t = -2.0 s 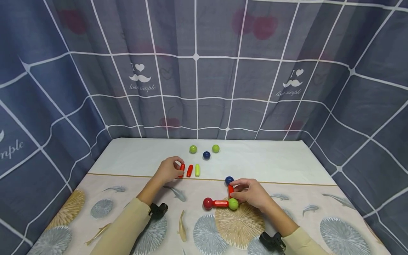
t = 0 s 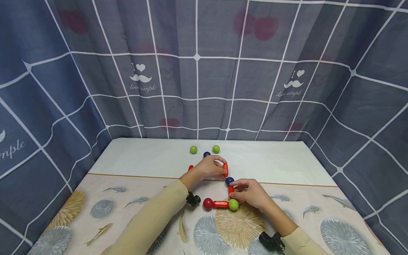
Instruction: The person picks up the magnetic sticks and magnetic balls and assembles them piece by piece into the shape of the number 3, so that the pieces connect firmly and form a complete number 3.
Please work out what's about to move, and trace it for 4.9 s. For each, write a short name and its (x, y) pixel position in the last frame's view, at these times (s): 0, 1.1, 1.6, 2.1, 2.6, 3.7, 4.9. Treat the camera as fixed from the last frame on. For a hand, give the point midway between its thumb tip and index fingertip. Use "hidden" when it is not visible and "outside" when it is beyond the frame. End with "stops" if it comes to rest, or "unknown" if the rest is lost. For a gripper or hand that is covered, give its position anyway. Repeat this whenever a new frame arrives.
blue magnetic ball: (207, 154) (207, 154) (207, 154) (207, 154) (208, 155) (211, 155) (220, 159)
left hand: (226, 169) (228, 170) (228, 171) (222, 169) (208, 155) (210, 157) (220, 160)
right hand: (229, 193) (228, 192) (229, 192) (229, 192) (231, 184) (226, 181) (228, 181)

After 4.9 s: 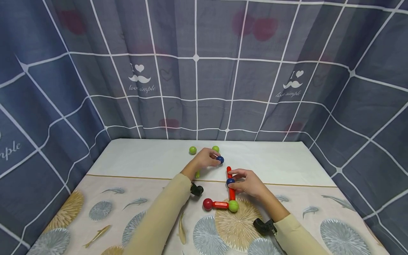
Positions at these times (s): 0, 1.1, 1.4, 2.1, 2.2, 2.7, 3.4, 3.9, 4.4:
blue magnetic ball: (220, 160) (227, 163) stops
red magnetic stick: (190, 172) (190, 172) (190, 172) (190, 172) (190, 172) (190, 170) (190, 170) (191, 165) (200, 165)
left hand: (220, 161) (226, 164) (225, 164) (195, 162) (193, 164) (190, 171) (187, 172) (190, 167) (200, 168)

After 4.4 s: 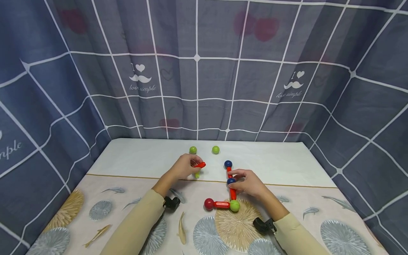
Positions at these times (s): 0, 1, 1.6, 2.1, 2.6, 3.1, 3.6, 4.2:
red magnetic stick: (200, 165) (215, 163) (219, 164) stops
left hand: (200, 168) (215, 166) (219, 166) (219, 165) (215, 164) (205, 160) (194, 152) (193, 150)

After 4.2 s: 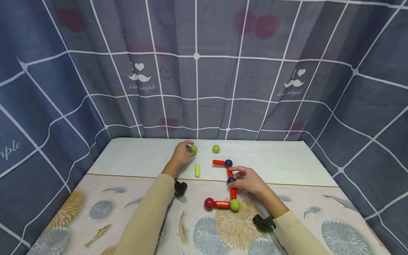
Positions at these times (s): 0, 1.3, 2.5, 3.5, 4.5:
green magnetic ball: (193, 149) (193, 151) (205, 158) (208, 163) (207, 163)
left hand: (193, 149) (192, 151) (204, 160) (207, 164) (196, 179)

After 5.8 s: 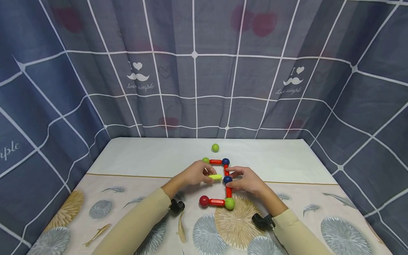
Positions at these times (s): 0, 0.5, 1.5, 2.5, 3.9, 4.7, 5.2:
green magnetic ball: (215, 148) (215, 148) (216, 147) (216, 147) (216, 152) (207, 165) (202, 175)
left hand: (213, 181) (215, 183) (214, 150) (215, 148) (216, 153) (208, 167) (202, 177)

